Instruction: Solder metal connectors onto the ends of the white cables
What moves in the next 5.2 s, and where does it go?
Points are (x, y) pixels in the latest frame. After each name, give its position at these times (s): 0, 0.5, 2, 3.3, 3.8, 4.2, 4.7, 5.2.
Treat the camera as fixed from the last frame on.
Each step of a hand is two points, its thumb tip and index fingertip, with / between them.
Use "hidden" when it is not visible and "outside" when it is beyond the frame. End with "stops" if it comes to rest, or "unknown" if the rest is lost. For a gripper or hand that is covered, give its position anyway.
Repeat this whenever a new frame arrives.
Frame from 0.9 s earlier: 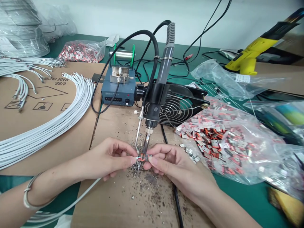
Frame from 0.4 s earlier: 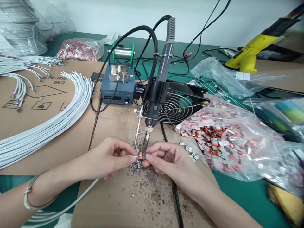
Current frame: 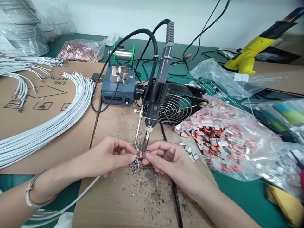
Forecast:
white cable: (93, 184) (93, 183) (92, 184) (89, 186) (87, 187) (86, 187) (85, 189) (84, 192)
left hand: (139, 157)/(136, 158) (142, 157)/(137, 159) (140, 158)/(136, 164) (141, 157)/(137, 166) (145, 163)/(139, 167) (139, 158)/(137, 166) (139, 158)/(136, 166) (140, 159)/(138, 168)
right hand: (143, 155)/(142, 152) (147, 155)/(145, 153) (144, 155)/(144, 153) (145, 156)/(144, 154) (147, 156)/(145, 156) (145, 157)/(145, 157) (143, 157)/(145, 157) (147, 159)/(147, 159)

